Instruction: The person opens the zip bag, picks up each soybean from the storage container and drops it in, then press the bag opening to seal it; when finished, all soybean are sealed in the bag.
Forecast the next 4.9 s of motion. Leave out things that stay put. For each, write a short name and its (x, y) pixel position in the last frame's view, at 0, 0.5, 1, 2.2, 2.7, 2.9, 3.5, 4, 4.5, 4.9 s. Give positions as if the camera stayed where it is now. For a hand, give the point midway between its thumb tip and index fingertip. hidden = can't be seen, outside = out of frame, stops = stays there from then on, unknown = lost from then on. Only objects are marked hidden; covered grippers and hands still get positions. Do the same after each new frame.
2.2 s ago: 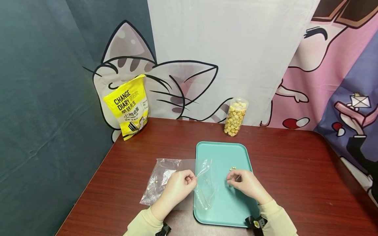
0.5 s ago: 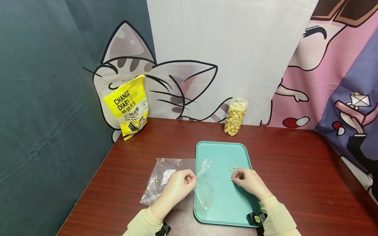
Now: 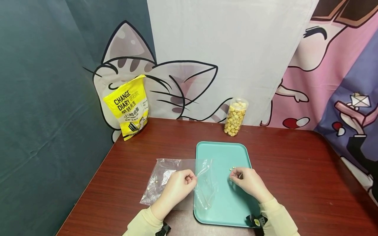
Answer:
soybean: (230, 178) (217, 186) hidden hidden hidden hidden hidden hidden hidden hidden
soybean: hidden hidden hidden hidden (231, 180) (231, 181) (223, 180) (213, 187) hidden hidden
right hand: (231, 179) (217, 187) (215, 187) (230, 179) (232, 182) (231, 183) (223, 182) (214, 190) (216, 185) (223, 177)

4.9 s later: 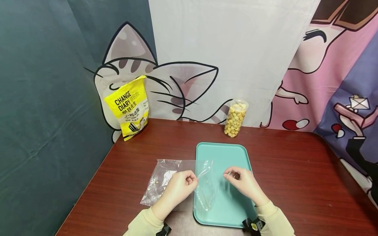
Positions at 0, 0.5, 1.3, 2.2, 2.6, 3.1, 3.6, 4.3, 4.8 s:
soybean: hidden hidden (234, 172) (231, 173) (219, 179) (213, 181) hidden hidden hidden
right hand: (223, 177) (232, 175) (237, 173) (232, 176) (220, 181) (213, 184) (213, 185) (229, 173) (238, 172)

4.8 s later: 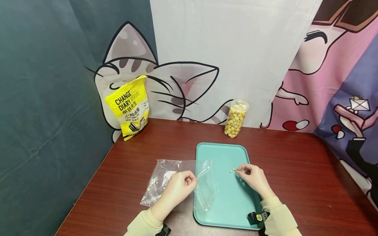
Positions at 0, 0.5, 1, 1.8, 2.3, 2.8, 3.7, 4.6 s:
soybean: (235, 169) (235, 169) (235, 171) (237, 173) (239, 175) (235, 173) (212, 179) hidden
left hand: (195, 183) (194, 183) (195, 182) (194, 182) (194, 182) (195, 179) (195, 175) (193, 174)
right hand: (238, 173) (236, 171) (236, 173) (239, 176) (241, 177) (236, 175) (212, 180) (229, 172)

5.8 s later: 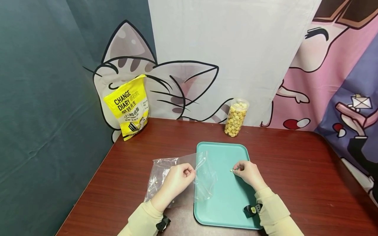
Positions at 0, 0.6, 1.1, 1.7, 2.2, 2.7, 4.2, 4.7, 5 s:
soybean: (233, 170) (233, 171) (232, 172) (224, 174) (214, 178) hidden hidden hidden hidden
right hand: (235, 172) (234, 172) (234, 174) (224, 177) (214, 180) (213, 180) (233, 172) stops

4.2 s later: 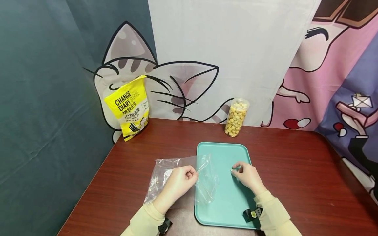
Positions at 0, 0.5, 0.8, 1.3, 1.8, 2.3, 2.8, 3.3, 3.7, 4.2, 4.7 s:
clear plastic zip bag: (181, 180) (181, 180) (180, 180) (180, 181) (181, 181) (181, 182) (184, 185) (189, 187) (187, 181) (186, 176) (185, 172)
soybean: (232, 170) (231, 171) (231, 172) (226, 173) (215, 178) hidden hidden hidden hidden hidden hidden
left hand: (194, 177) (195, 178) (194, 178) (195, 179) (196, 180) (196, 181) (198, 187) (197, 190) (187, 177) (197, 176) (198, 175)
right hand: (233, 172) (232, 172) (232, 173) (227, 175) (216, 180) (213, 182) (220, 170) (221, 178) (218, 182) (214, 174) (208, 180)

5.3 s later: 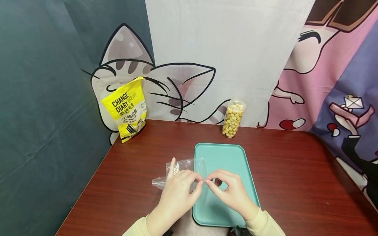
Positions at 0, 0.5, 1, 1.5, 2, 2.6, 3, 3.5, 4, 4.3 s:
clear plastic zip bag: (184, 176) (185, 177) (187, 178) (188, 179) (189, 179) (195, 187) (199, 190) (203, 192) (206, 192) (206, 192)
left hand: (201, 184) (201, 187) (201, 187) (201, 188) (203, 189) (203, 192) (201, 195) (195, 192) (186, 190) (181, 187)
right hand: (206, 183) (207, 185) (208, 186) (207, 187) (207, 189) (213, 197) (218, 200) (226, 200) (233, 199) (235, 197)

